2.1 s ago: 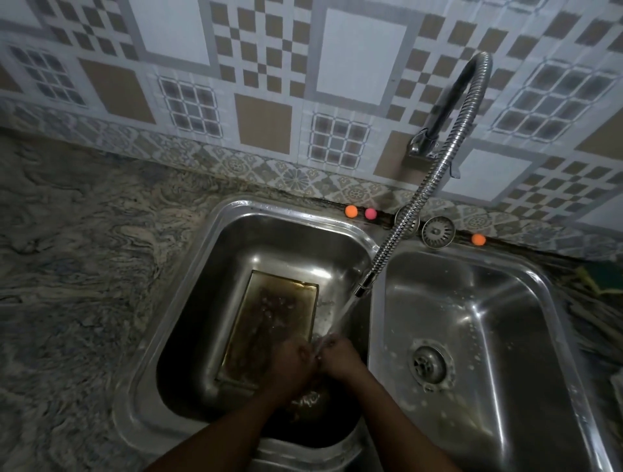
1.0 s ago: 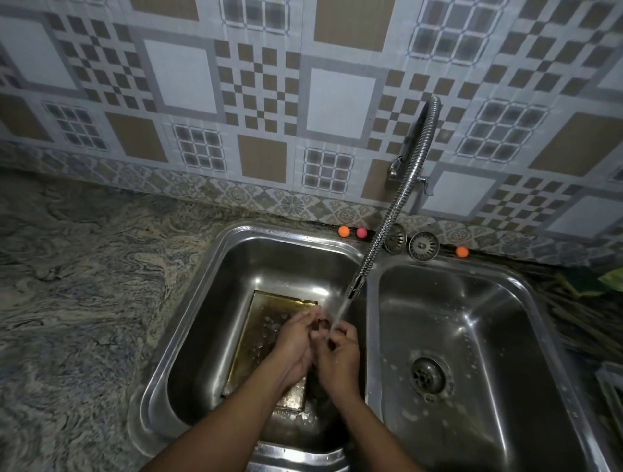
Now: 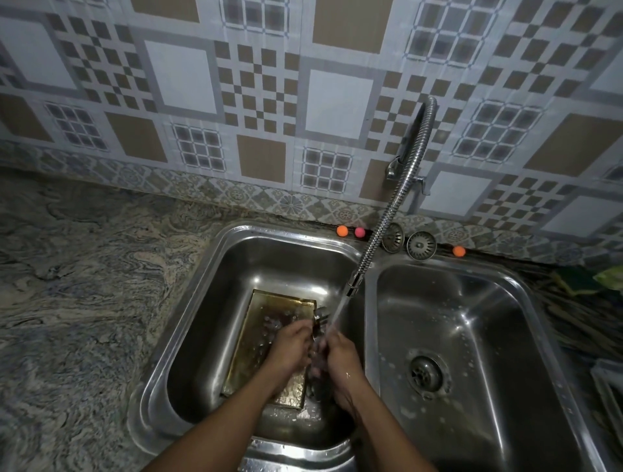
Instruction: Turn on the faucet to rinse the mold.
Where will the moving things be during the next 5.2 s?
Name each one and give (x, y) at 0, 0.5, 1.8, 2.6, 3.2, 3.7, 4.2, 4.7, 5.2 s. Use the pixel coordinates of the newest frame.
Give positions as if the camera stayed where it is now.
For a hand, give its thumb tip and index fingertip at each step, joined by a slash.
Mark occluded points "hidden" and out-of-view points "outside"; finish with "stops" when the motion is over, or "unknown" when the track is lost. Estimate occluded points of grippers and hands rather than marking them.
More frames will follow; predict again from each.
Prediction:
animal-shaped metal cookie cutter: (319, 326) (324, 343) (322, 328) (327, 328) (322, 341) (326, 335) (321, 338) (328, 337) (357, 333)
left hand: (310, 325)/(321, 326) (325, 327)/(330, 323) (326, 322)/(331, 318) (327, 317)/(321, 316) (319, 318)/(328, 311) (325, 318)/(331, 324) (322, 321)/(329, 319) (328, 329)/(330, 324) (358, 333)/(371, 337)
right hand: (329, 328)/(316, 346) (332, 333)/(320, 346) (320, 335)/(316, 340) (332, 319)/(335, 307) (324, 341)/(325, 337) (320, 340)/(327, 328) (317, 339)/(325, 321) (340, 331)/(326, 331) (365, 325)/(373, 342)

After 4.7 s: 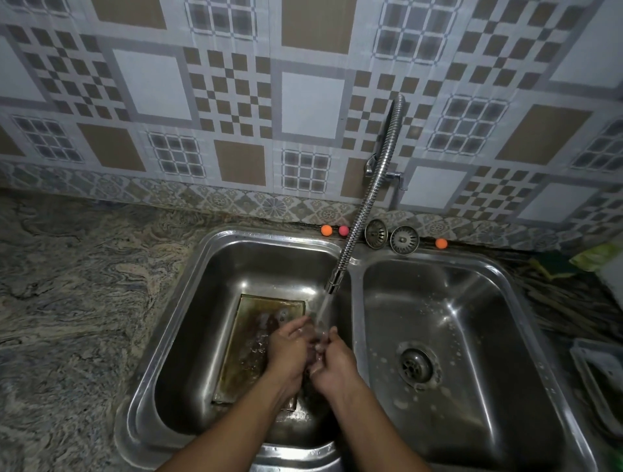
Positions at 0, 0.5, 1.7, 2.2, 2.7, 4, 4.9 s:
animal-shaped metal cookie cutter: (316, 336) (348, 330) (416, 417) (408, 419) (400, 421) stops
gingerbread man metal cookie cutter: hidden hidden hidden hidden (314, 361) (308, 334) (309, 317)
left hand: (316, 328)/(317, 323) (345, 330)/(358, 332) (416, 396)/(401, 391) (331, 358)/(330, 348) (309, 359)/(312, 360) (313, 324)/(315, 321) (312, 318)/(308, 304)
right hand: (328, 329)/(314, 330) (351, 322)/(359, 338) (419, 402)/(413, 406) (349, 332)/(344, 338) (321, 350)/(312, 360) (306, 343)/(308, 337) (323, 314)/(320, 316)

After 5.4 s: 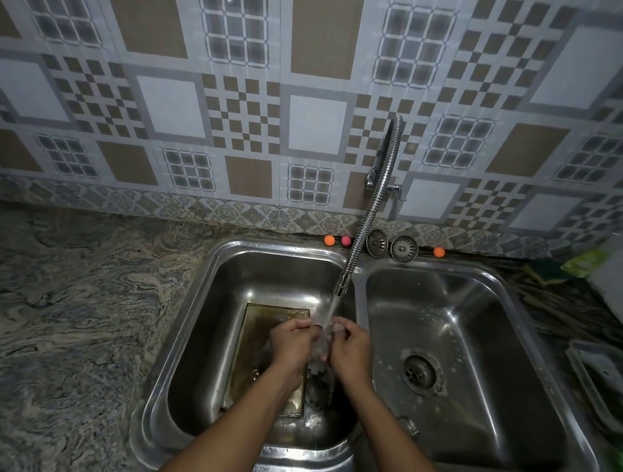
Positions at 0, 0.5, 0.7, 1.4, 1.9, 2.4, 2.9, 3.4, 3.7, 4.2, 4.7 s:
gingerbread man metal cookie cutter: (324, 336) (328, 324) (317, 319) (326, 332) (319, 323) (381, 347) (452, 398) (446, 436) (438, 430) stops
left hand: (321, 335)/(319, 324) (322, 323)/(326, 324) (319, 326)/(311, 306) (318, 328)/(328, 322) (323, 314)/(322, 313) (380, 346)/(382, 346) (455, 395)/(464, 392) (454, 430)/(458, 438) (453, 404)/(448, 412) (333, 357)/(331, 350) (327, 406)/(329, 407)
right hand: (336, 326)/(327, 323) (320, 324)/(318, 309) (324, 319)/(316, 317) (321, 339)/(322, 337) (330, 304)/(312, 316) (397, 325)/(379, 349) (469, 389)/(461, 397) (460, 429)/(456, 434) (454, 396)/(455, 407) (350, 347)/(344, 352) (332, 352)/(314, 376)

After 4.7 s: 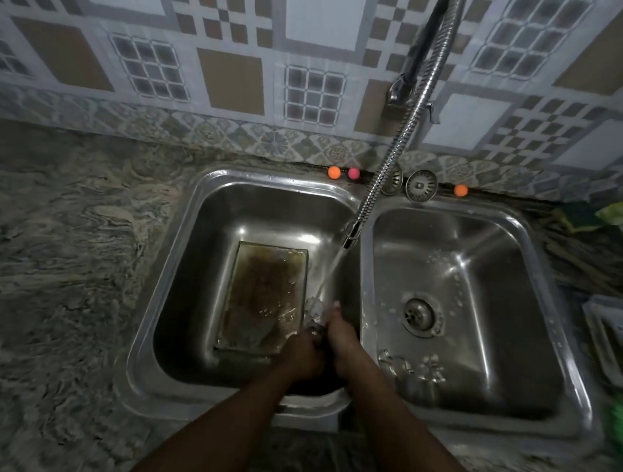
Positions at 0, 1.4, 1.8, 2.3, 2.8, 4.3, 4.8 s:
angular metal cookie cutter: (316, 333) (318, 283) (319, 279) (317, 277) (316, 291) (329, 286) (318, 282)
left hand: (324, 351)/(325, 351) (312, 270)/(318, 267) (317, 265)/(326, 265) (307, 266)/(315, 263) (323, 270)/(332, 278) (324, 292)/(315, 276) (315, 266)/(313, 273)
right hand: (332, 299)/(312, 322) (325, 283)/(324, 279) (317, 274)/(310, 280) (324, 272)/(327, 269) (324, 275)/(314, 296) (328, 287)/(335, 281) (333, 261)/(327, 281)

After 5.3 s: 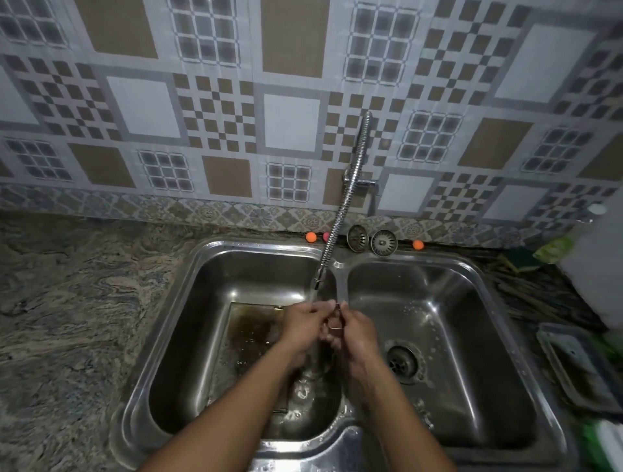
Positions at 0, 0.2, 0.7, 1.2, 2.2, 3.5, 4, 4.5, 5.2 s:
angular metal cookie cutter: (334, 319) (398, 317) (458, 352) (462, 414) (451, 424) stops
rounded metal cookie cutter: hidden hidden (308, 385) (308, 385) (304, 393) (294, 350) (304, 329) (308, 307) (306, 322)
left hand: (334, 305)/(336, 314) (395, 323)/(393, 312) (452, 351)/(450, 351) (456, 404)/(468, 407) (302, 364)/(311, 375) (286, 350)/(288, 353) (298, 323)/(297, 310) (293, 298)/(305, 306) (293, 311)/(303, 311)
right hand: (340, 304)/(327, 314) (405, 303)/(396, 314) (463, 344)/(459, 342) (462, 401)/(462, 405) (314, 345)/(311, 363) (288, 334)/(287, 336) (305, 320)/(298, 323) (310, 306)/(296, 321) (299, 314)/(298, 302)

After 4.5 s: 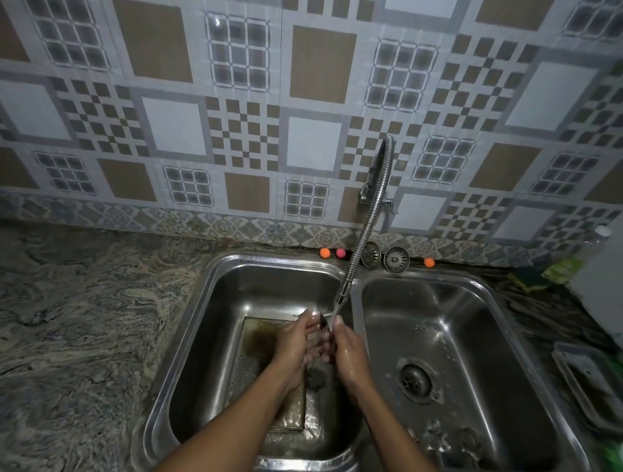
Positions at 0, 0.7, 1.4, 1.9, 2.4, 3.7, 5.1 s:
rounded metal cookie cutter: (325, 322) (323, 337) (323, 321) (320, 335) (316, 326) (409, 391) (398, 396)
left hand: (315, 311)/(326, 320) (314, 325)/(323, 326) (317, 319)/(315, 314) (305, 312)/(322, 327) (322, 309)/(328, 319) (400, 387)/(404, 385) unknown
right hand: (332, 320)/(318, 336) (321, 328)/(320, 316) (332, 319)/(330, 307) (327, 330)/(327, 324) (324, 299)/(315, 326) (424, 393)/(423, 401) unknown

